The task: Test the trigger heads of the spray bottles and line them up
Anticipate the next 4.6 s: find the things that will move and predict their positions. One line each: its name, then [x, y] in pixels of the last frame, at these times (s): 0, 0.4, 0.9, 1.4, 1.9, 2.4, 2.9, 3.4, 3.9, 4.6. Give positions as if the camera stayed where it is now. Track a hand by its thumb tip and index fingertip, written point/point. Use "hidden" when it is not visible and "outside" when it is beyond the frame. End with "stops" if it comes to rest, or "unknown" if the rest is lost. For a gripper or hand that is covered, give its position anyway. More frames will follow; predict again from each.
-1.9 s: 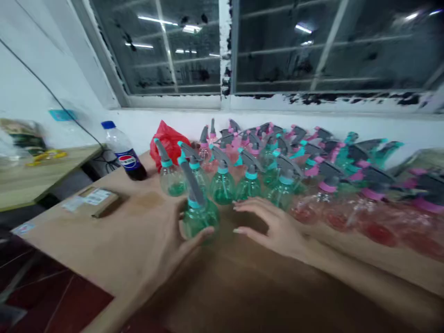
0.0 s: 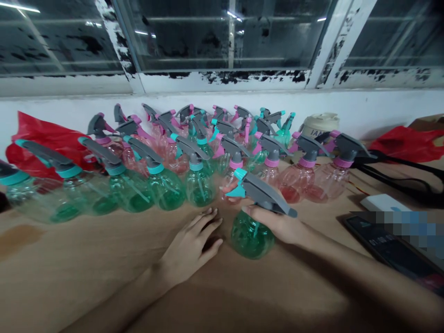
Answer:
green spray bottle with grey and teal trigger: [254, 225] [254, 225] [254, 227] [252, 230] [252, 230] [252, 228] [255, 226] [276, 231] [272, 229] [264, 227]
left hand: [220, 240]/[223, 219] [219, 239]/[223, 219] [218, 239]/[223, 221] [217, 243]/[223, 224] [219, 241]/[223, 223] [219, 240]/[222, 221] [220, 239]/[222, 221] [221, 239]/[223, 222] [220, 238]/[223, 222] [229, 240]/[230, 222]
right hand: [244, 211]/[228, 194] [243, 210]/[228, 191] [239, 205]/[227, 189] [236, 204]/[224, 190] [238, 203]/[230, 202] [238, 202]/[233, 201] [252, 242]/[249, 213] [274, 250]/[273, 212] unknown

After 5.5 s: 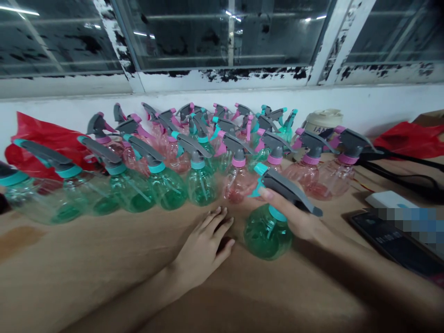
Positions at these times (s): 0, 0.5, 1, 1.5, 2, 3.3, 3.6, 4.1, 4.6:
right hand: [257, 194]/[249, 196] [254, 197]/[246, 187] [255, 199]/[245, 187] [256, 200]/[250, 197] [255, 201]/[242, 189] [254, 201]/[253, 202] [253, 205]/[243, 189] [253, 203]/[240, 185] [253, 204]/[247, 197]

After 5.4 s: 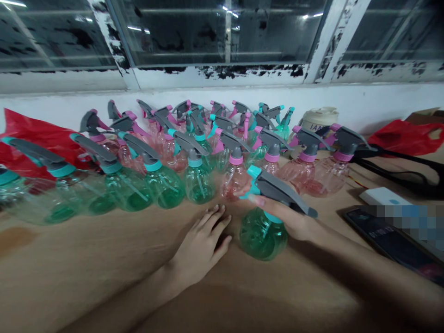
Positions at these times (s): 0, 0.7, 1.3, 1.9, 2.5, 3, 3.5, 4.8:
green spray bottle with grey and teal trigger: [266, 227] [265, 226] [265, 226] [265, 227] [266, 226] [266, 228] [224, 247] hidden
green spray bottle with grey and teal trigger: [31, 195] [31, 195] [31, 195] [31, 195] [31, 195] [31, 195] [31, 195] [7, 218]
left hand: [230, 236]/[232, 218] [228, 236]/[231, 218] [229, 236]/[232, 218] [229, 236]/[232, 218] [228, 236]/[232, 217] [228, 238]/[231, 217] [222, 279]/[210, 224] unknown
right hand: [251, 200]/[242, 193] [249, 203]/[242, 195] [248, 203]/[239, 191] [248, 204]/[238, 196] [247, 205]/[235, 193] [248, 206]/[234, 187] [203, 231]/[195, 209] outside

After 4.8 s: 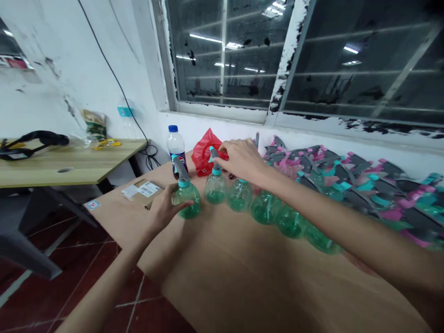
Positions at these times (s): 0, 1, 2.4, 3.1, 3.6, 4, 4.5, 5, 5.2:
green spray bottle with grey and teal trigger: hidden [196, 180] [198, 171] stops
green spray bottle with grey and teal trigger: [216, 184] [217, 186] [324, 281] [409, 317] [438, 326] [439, 326] outside outside [443, 327]
right hand: [215, 158]/[220, 154] [208, 157]/[214, 163] outside/[355, 253] outside/[438, 270] outside/[439, 265] outside/[432, 268] outside outside outside/[441, 264]

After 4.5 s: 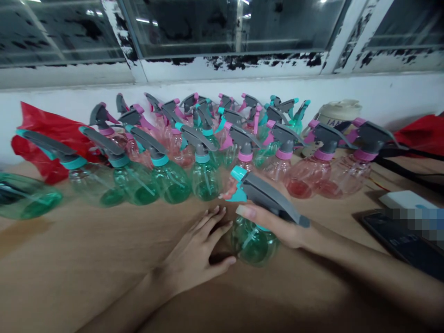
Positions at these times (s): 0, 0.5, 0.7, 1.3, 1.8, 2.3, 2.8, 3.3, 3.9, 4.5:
right hand: [233, 213]/[234, 205] [238, 209]/[227, 194] [236, 211]/[225, 191] [236, 212]/[228, 194] [235, 212]/[226, 197] [236, 207]/[230, 199] [236, 211]/[225, 190] [236, 212]/[225, 188] [238, 212]/[227, 193] [238, 200]/[232, 197]

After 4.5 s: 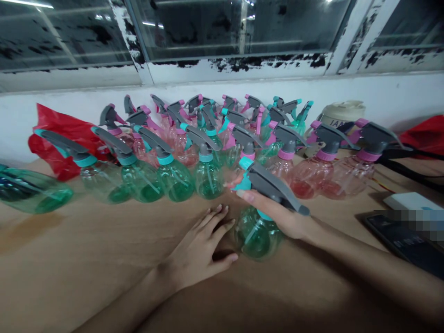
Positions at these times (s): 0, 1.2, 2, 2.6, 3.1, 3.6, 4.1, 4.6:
right hand: [240, 197]/[234, 194] [240, 202]/[232, 187] [244, 195]/[234, 187] [242, 200]/[233, 184] [240, 198]/[234, 188] [240, 198]/[234, 183] [241, 199]/[236, 189] [240, 199]/[239, 195]

